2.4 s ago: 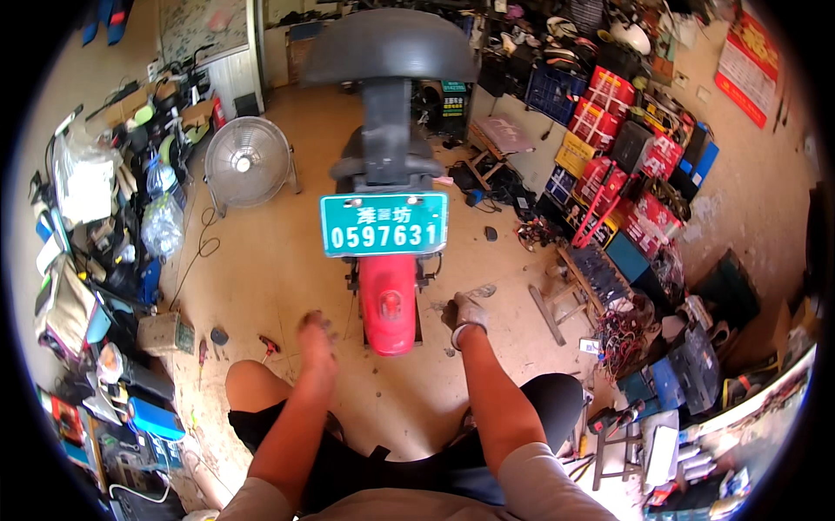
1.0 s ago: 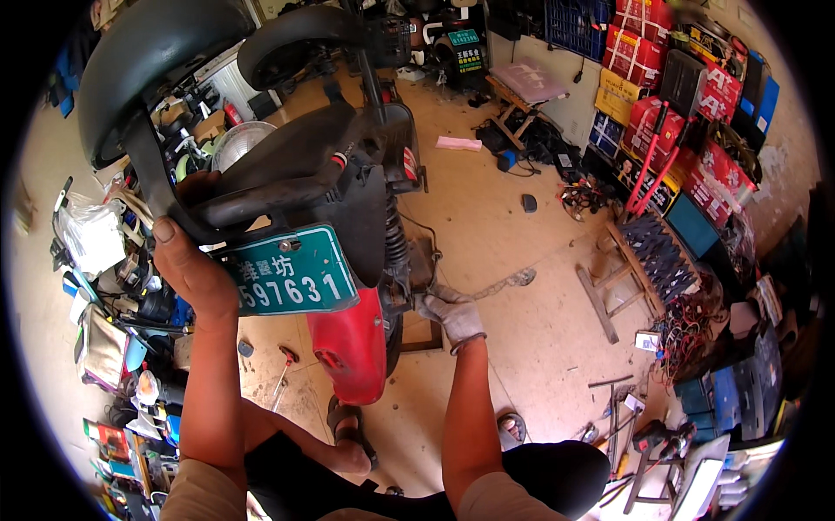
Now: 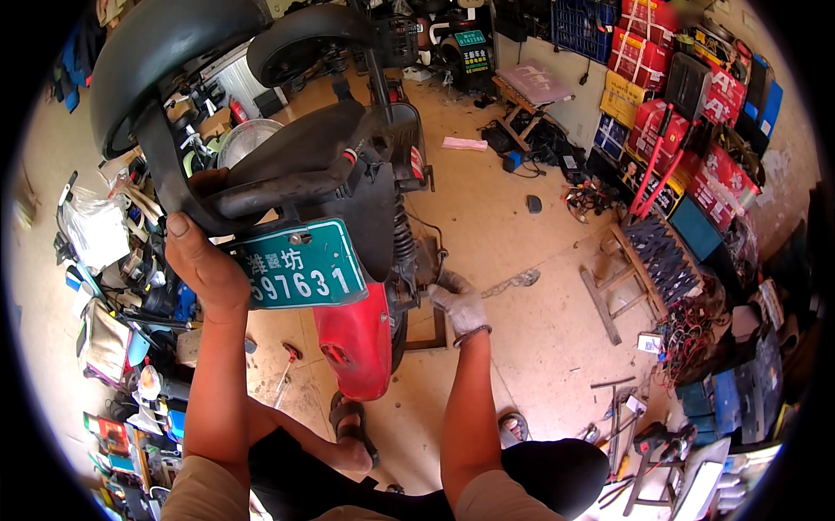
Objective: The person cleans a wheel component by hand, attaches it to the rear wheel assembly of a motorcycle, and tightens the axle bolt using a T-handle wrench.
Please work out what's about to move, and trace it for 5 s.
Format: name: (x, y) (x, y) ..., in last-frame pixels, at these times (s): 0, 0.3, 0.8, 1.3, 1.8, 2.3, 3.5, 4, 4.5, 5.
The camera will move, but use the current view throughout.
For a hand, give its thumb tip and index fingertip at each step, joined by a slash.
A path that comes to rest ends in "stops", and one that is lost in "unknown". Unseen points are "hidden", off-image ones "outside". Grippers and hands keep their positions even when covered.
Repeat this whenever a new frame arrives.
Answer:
left hand: (167, 220)/(210, 176) (166, 218)/(209, 175) (168, 218)/(210, 177) (171, 221)/(211, 180) (176, 219)/(214, 179) (180, 217)/(215, 175) (160, 239)/(202, 178) (167, 235)/(200, 174) (166, 234)/(198, 173) (159, 237)/(198, 176)
right hand: (432, 284)/(434, 273) (425, 288)/(427, 276) (453, 253)/(452, 256) (451, 254)/(455, 247) (444, 261)/(452, 248) (445, 277)/(455, 261) (437, 295)/(435, 275) (438, 276)/(440, 252) (433, 279)/(434, 262) (433, 276)/(432, 263)

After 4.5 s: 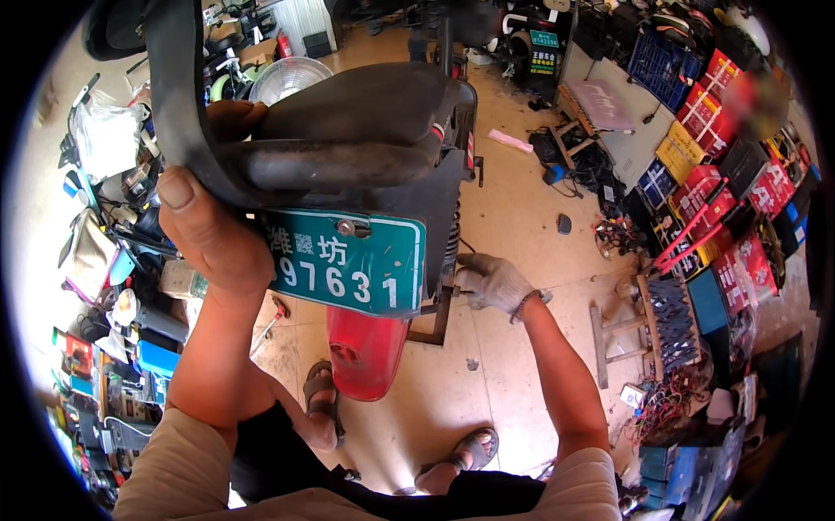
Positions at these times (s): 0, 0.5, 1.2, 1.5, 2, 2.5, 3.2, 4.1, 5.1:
left hand: (159, 187)/(227, 101) (150, 185)/(226, 104) (148, 186)/(224, 102) (148, 186)/(218, 101) (147, 183)/(219, 98) (146, 186)/(220, 100) (150, 187)/(223, 101) (229, 159)/(250, 130) (165, 175)/(227, 105)
right hand: (459, 283)/(462, 263) (459, 280)/(460, 263) (453, 277)/(453, 268) (451, 282)/(449, 279) (449, 282)/(448, 278) (450, 286)/(453, 274) (469, 265)/(479, 264) (460, 272)/(454, 290) (452, 282)/(458, 282)

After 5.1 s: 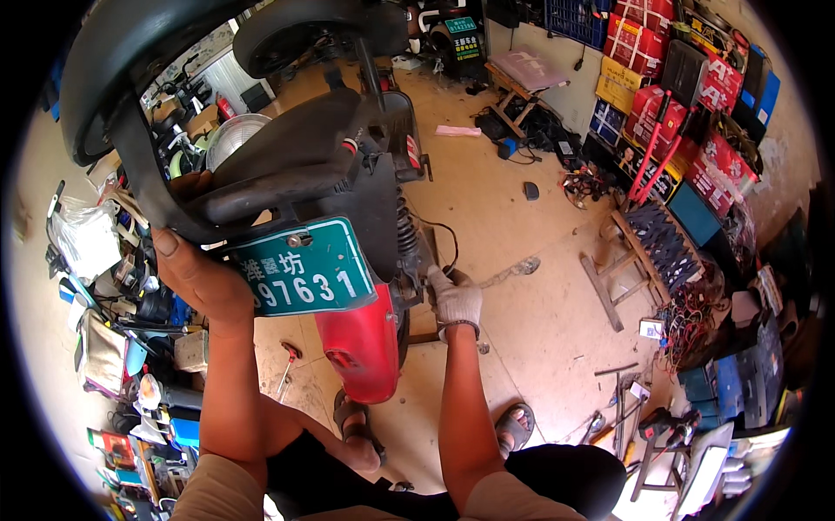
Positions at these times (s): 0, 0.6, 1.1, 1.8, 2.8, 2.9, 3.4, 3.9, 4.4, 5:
left hand: (150, 242)/(181, 178) (151, 245)/(184, 184) (153, 244)/(186, 184) (150, 243)/(182, 179) (141, 246)/(174, 179) (141, 244)/(173, 178) (137, 236)/(161, 177) (139, 240)/(153, 186) (202, 291)/(205, 260) (345, 323)/(377, 312)

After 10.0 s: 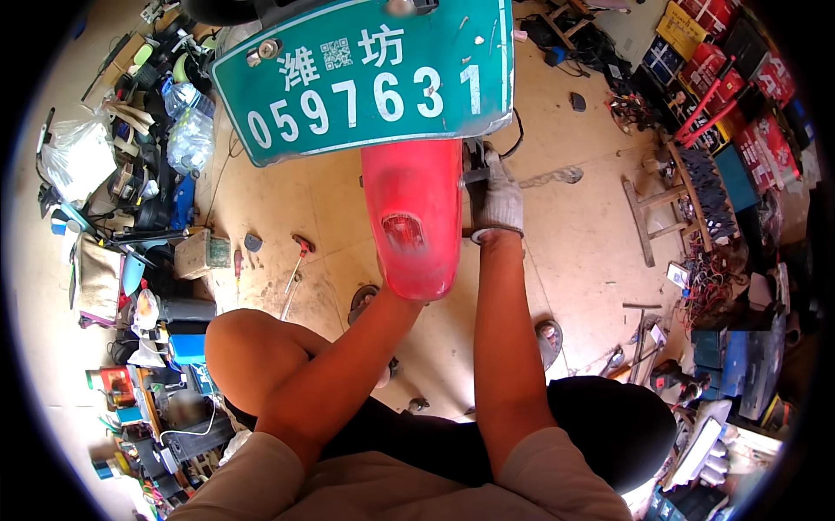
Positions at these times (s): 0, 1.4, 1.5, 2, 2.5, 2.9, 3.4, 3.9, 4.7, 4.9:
small metal axle fitting: hidden hidden hidden hidden hidden hidden hidden (369, 187) (292, 206) (240, 244)
left hand: (384, 227)/(417, 208) (397, 235)/(416, 217) (393, 233)/(414, 216) (384, 190)/(389, 180) (362, 175)/(371, 168) (369, 173)/(372, 161) (384, 176)/(385, 164) (372, 183)/(375, 171) (285, 204)/(303, 193) (229, 266)/(254, 239)
right hand: (494, 151)/(480, 145) (490, 154)/(479, 150) (490, 152)/(477, 149) (443, 215)/(443, 206) (442, 221)/(438, 219) (452, 220)/(449, 216) (555, 187)/(549, 189) (623, 95)/(610, 99) (588, 114)/(584, 101) (570, 118)/(576, 110)

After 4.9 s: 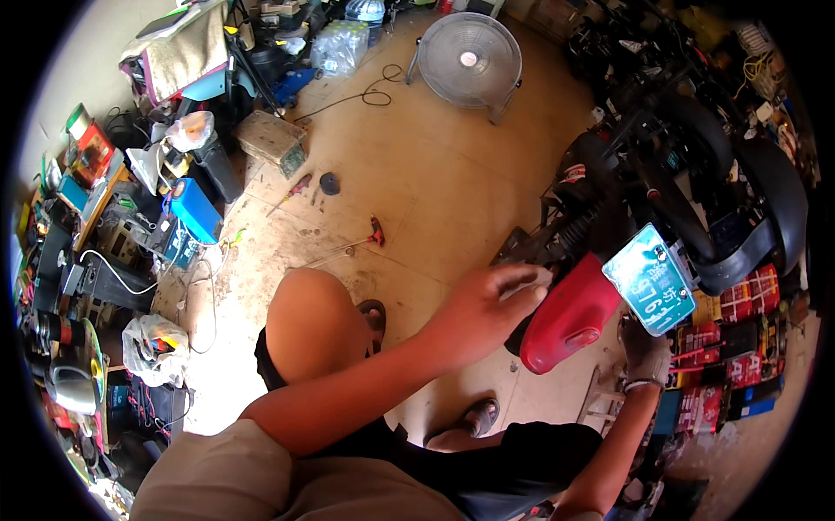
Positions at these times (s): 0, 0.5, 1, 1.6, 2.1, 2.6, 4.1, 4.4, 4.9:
small metal axle fitting: (541, 277) (526, 289) (531, 297) (527, 317) (517, 318) (532, 318) hidden hidden hidden
left hand: (535, 287)/(535, 277) (523, 287)/(523, 287) (529, 294)/(525, 292) (528, 317)/(522, 310) (517, 317)/(514, 311) (529, 320)/(527, 310) (458, 307)/(470, 286) (406, 191)/(403, 176) (372, 151)/(371, 147)
right hand: (631, 324)/(635, 322) (619, 327)/(625, 320) (645, 337)/(639, 327) (636, 361)/(627, 359) (640, 369)/(629, 369) (635, 375)/(629, 368) (569, 476)/(563, 478) (431, 480)/(421, 482) (512, 487)/(510, 489)

